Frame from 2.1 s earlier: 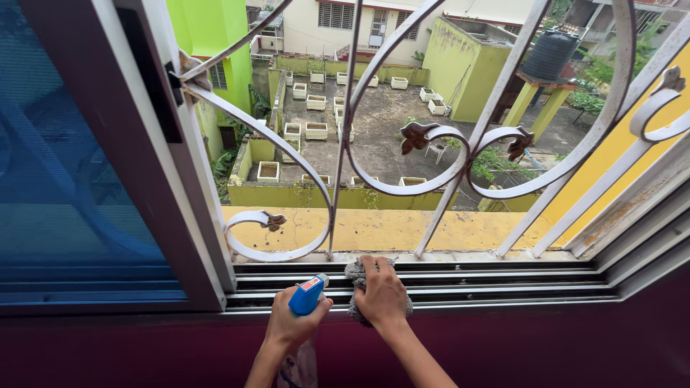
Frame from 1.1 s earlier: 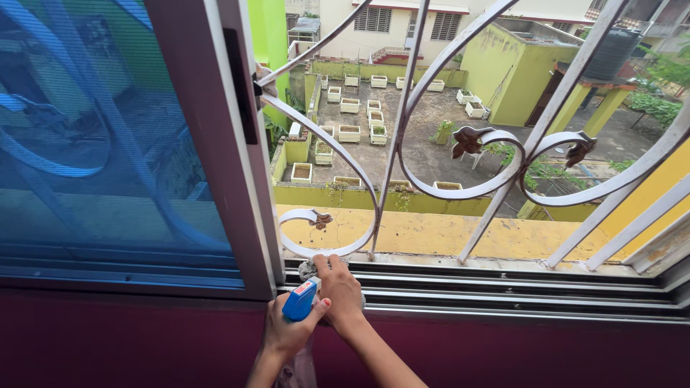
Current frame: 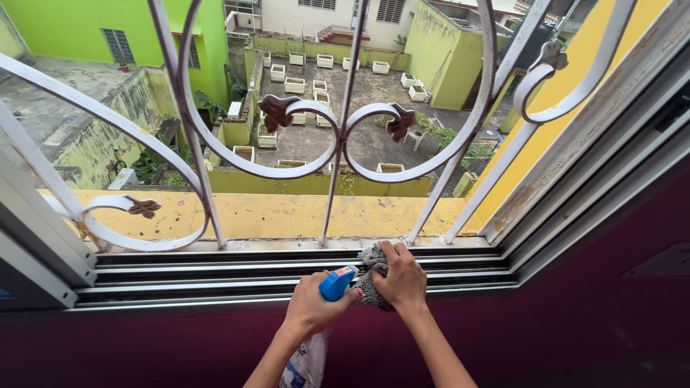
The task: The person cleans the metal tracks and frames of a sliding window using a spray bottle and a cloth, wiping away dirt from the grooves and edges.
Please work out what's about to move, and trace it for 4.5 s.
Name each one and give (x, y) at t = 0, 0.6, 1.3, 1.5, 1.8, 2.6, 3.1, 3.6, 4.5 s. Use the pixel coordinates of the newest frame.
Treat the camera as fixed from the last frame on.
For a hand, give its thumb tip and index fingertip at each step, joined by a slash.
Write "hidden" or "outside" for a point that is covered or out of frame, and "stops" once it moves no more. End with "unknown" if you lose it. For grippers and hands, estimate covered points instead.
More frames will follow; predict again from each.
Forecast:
clear spray bottle with blue trigger head: (317, 328) (359, 322) (214, 334) (172, 336) (92, 340) (1, 359) (133, 309) (297, 268) (318, 268)
gray frayed cleaning cloth: (376, 276) (462, 272) (452, 276) (410, 280) (292, 295) (157, 264) (312, 267) (417, 267) (489, 276)
sliding glass window panel with metal frame: (27, 226) (27, 226) (27, 226) (27, 226) (27, 226) outside (122, 103) (277, 110) (317, 111)
left hand: (360, 292)/(336, 303) (396, 289)/(376, 300) (251, 276)/(236, 293) (204, 274)/(189, 287) (115, 273)/(102, 285) (45, 301)/(37, 318) (175, 272)/(165, 274) (336, 246)/(322, 247) (352, 236)/(338, 242)
right hand: (375, 271)/(384, 244) (461, 262)/(473, 240) (445, 272)/(460, 251) (403, 276)/(417, 252) (271, 281)/(295, 271) (120, 220)/(133, 211) (303, 222)/(305, 206) (425, 230)/(448, 201) (515, 237)/(541, 207)

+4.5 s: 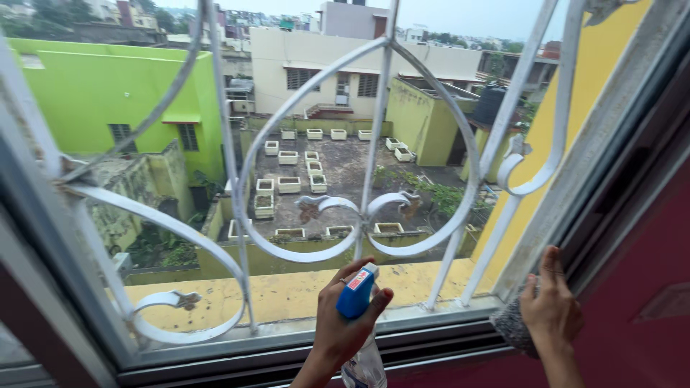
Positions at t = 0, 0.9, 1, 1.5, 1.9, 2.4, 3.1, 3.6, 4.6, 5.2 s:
clear spray bottle with blue trigger head: (360, 329) (19, 298) outside outside outside (13, 268) outside outside outside outside
gray frayed cleaning cloth: (517, 321) (264, 129) (265, 136) (270, 184) (236, 242) (26, 57) outside outside (23, 195) outside
sliding glass window panel with metal frame: (329, 178) (301, 126) stops
left hand: (391, 292)/(375, 300) (52, 214)/(48, 234) (24, 203)/(19, 185) outside/(6, 167) outside/(15, 151) (41, 182)/(50, 161) outside outside outside outside/(7, 161)
right hand: (534, 279)/(551, 247) (230, 92)/(272, 83) (228, 109)/(260, 92) (285, 190)/(261, 143) (219, 238)/(184, 215) (23, 22)/outside outside outside (16, 168)/outside outside

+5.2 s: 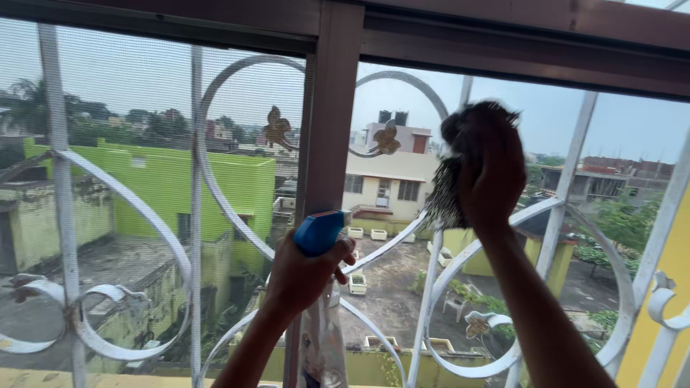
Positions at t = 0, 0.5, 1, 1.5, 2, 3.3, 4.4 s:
clear spray bottle with blue trigger head: (321, 302) (319, 314) (323, 316) (302, 294) (293, 276) (314, 323) (310, 328)
gray frayed cleaning cloth: (469, 162) (457, 230) (413, 241) (481, 110) (570, 117) (354, 240) (442, 209)
left hand: (349, 244)/(344, 235) (343, 238)/(339, 232) (339, 234)/(337, 228) (320, 236)/(322, 239) (307, 219)/(310, 227) (325, 250)/(327, 249) (323, 248)/(323, 248)
right hand: (473, 145)/(473, 126) (453, 258)/(469, 181) (410, 249)/(409, 216) (462, 121)/(506, 73) (571, 121)/(601, 87) (340, 249)/(348, 219) (434, 209)/(451, 180)

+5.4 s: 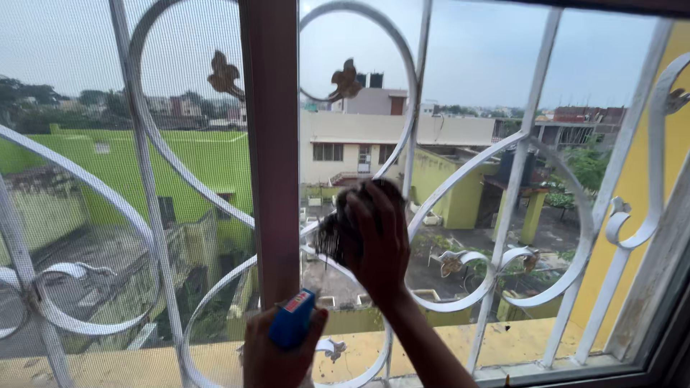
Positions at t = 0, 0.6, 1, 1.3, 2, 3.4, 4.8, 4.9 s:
clear spray bottle with blue trigger head: (291, 339) (295, 383) (303, 386) outside outside (290, 386) (312, 377) (310, 379)
gray frayed cleaning cloth: (354, 222) (347, 207) (342, 261) (336, 317) (318, 254) (378, 275) (347, 281) (336, 294)
left hand: (323, 312)/(306, 301) (312, 354)/(309, 353) (320, 359)/(311, 354) (312, 367)/(301, 359) (300, 358)/(289, 357) (297, 352)/(291, 351) (321, 344)/(315, 344) (320, 346)/(316, 349)
right hand: (348, 224)/(354, 196) (330, 209)/(344, 186) (333, 266)/(329, 249) (325, 326)/(318, 313) (296, 266)/(300, 242) (365, 274)/(374, 261) (339, 286)/(342, 267) (322, 301)/(326, 283)

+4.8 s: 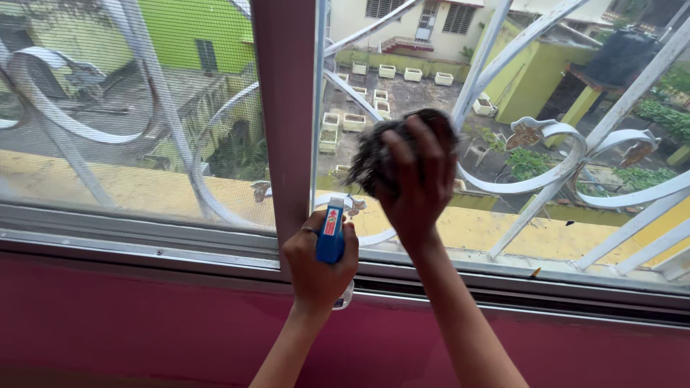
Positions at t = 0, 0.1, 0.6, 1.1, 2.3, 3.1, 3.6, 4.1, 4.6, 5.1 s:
clear spray bottle with blue trigger head: (333, 253) (330, 254) (325, 256) (338, 252) (363, 249) (376, 247) (380, 246) (381, 253) (379, 252) (386, 248)
gray frayed cleaning cloth: (394, 154) (376, 168) (358, 217) (389, 234) (425, 260) (502, 191) (482, 235) (466, 259) (592, 96) (608, 97)
left hand: (348, 222)/(342, 220) (346, 223)/(341, 225) (338, 227)/(333, 228) (353, 225)/(347, 219) (385, 220)/(377, 212) (397, 221)/(391, 215) (399, 220)/(394, 213) (397, 229)/(394, 221) (393, 242)/(391, 231) (406, 223)/(393, 230)
right hand: (382, 159)/(391, 134) (357, 173)/(365, 152) (342, 233)/(338, 222) (374, 244)/(370, 230) (409, 265)/(412, 254) (491, 191)/(520, 176) (465, 241)/(488, 226) (454, 264)/(468, 248) (561, 96)/(610, 57) (575, 100)/(632, 59)

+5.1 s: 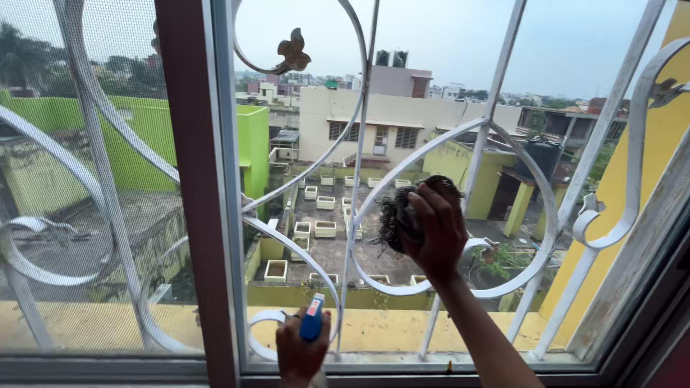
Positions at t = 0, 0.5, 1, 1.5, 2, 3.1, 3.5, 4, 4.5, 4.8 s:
clear spray bottle with blue trigger head: (312, 337) (337, 304) (314, 292) (272, 250) (278, 229) (289, 224) (289, 230) (287, 224) (250, 250) (229, 269)
gray frayed cleaning cloth: (412, 213) (401, 244) (366, 230) (338, 94) (411, 59) (419, 115) (409, 183) (471, 107) (512, 86) (519, 129)
left hand: (326, 313)/(318, 320) (359, 258)/(346, 261) (340, 239)/(329, 244) (311, 231)/(301, 228) (311, 198)/(307, 209) (313, 179)/(314, 187) (315, 178)/(316, 186) (315, 181)/(319, 181) (284, 212)/(272, 230) (244, 198)/(227, 225)
right hand: (399, 215)/(413, 193) (396, 247)/(397, 225) (360, 236)/(355, 215) (334, 100)/(335, 57) (410, 67)/(424, 13) (407, 112)/(427, 79) (401, 186)/(417, 157) (463, 99)/(499, 68) (490, 74)/(534, 55) (498, 125)/(538, 105)

